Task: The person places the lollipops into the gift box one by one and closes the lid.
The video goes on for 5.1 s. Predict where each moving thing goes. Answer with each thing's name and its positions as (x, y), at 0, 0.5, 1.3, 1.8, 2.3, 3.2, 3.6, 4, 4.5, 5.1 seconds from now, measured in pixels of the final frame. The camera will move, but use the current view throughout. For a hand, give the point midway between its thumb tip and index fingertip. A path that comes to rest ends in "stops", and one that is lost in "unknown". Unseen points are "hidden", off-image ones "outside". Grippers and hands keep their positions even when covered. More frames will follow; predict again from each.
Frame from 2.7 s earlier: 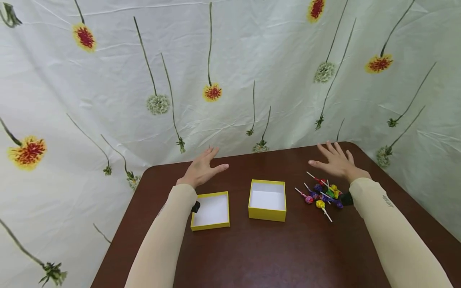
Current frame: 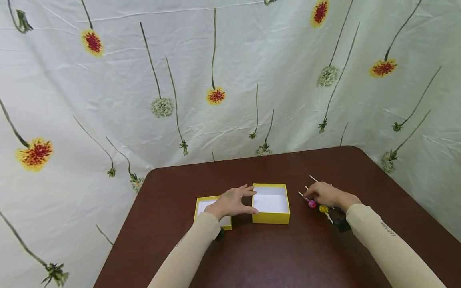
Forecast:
pink lollipop: (312, 204) (307, 206) (304, 207) (299, 207) (297, 205) (290, 190) (279, 186) (268, 191) (261, 193) (258, 198)
right hand: (299, 198) (297, 202) (294, 207) (289, 207) (287, 206) (280, 191) (269, 188) (259, 194) (252, 196) (249, 200)

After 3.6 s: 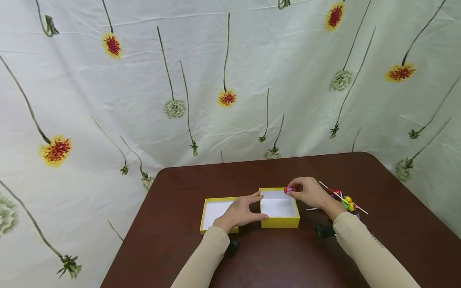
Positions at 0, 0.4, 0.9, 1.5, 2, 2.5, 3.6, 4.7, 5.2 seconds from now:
pink lollipop: (288, 190) (277, 195) (270, 196) (266, 201) (265, 203) (265, 207) stops
right hand: (278, 192) (267, 197) (260, 199) (257, 203) (255, 203) (256, 208) (256, 205) (300, 198) (312, 204)

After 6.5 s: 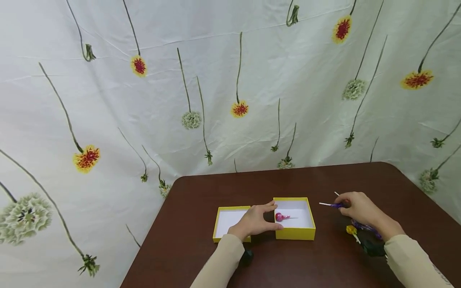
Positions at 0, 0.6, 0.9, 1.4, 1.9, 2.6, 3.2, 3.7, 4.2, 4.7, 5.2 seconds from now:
purple lollipop: (341, 206) (326, 193) (315, 192) (290, 203) (281, 216) (280, 219) stops
right hand: (327, 207) (314, 194) (303, 193) (280, 204) (272, 218) (271, 221) (272, 221) (295, 202) (332, 217) (339, 226) (335, 225)

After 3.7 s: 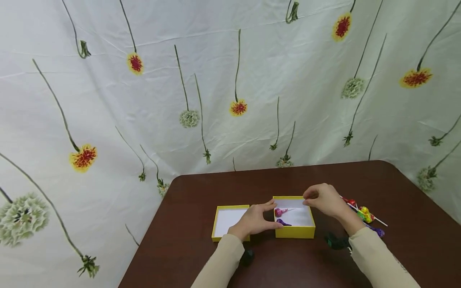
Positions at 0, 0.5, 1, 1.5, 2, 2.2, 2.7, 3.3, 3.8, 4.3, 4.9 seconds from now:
yellow lollipop: (350, 228) (350, 228) (346, 227) (343, 225) (342, 223) (339, 220) (328, 212) (311, 204) (290, 204) (280, 212) (279, 217)
right hand: (294, 201) (331, 216) (337, 225) (333, 224) (331, 223) (328, 221) (316, 213) (300, 205) (281, 204) (271, 212) (272, 216)

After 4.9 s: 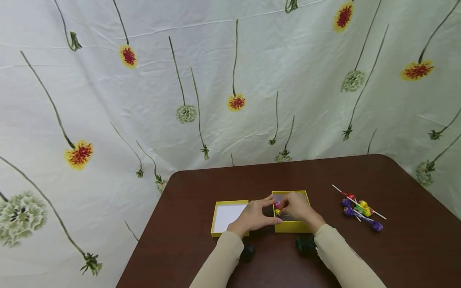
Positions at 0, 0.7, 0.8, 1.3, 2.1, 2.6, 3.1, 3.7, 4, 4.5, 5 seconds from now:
purple lollipop: (348, 211) (348, 211) (348, 211) (348, 212) (348, 212) (346, 210) (344, 208) (325, 197) (307, 195) (288, 196) (279, 202)
right hand: (270, 211) (273, 204) (278, 200) (323, 200) (338, 211) (336, 210) (334, 207) (314, 199) (298, 195) (279, 196) (270, 203)

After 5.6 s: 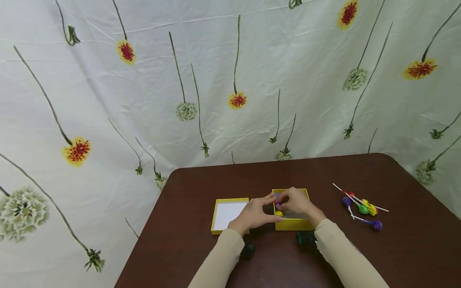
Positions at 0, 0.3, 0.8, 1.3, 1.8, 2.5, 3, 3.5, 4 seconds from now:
purple lollipop: (346, 201) (346, 201) (346, 201) (346, 201) (346, 201) (345, 201) (344, 200) (344, 199) (334, 186)
right hand: (269, 206) (268, 207) (269, 203) (294, 187) (331, 192) (335, 198) (335, 199) (334, 198) (323, 185)

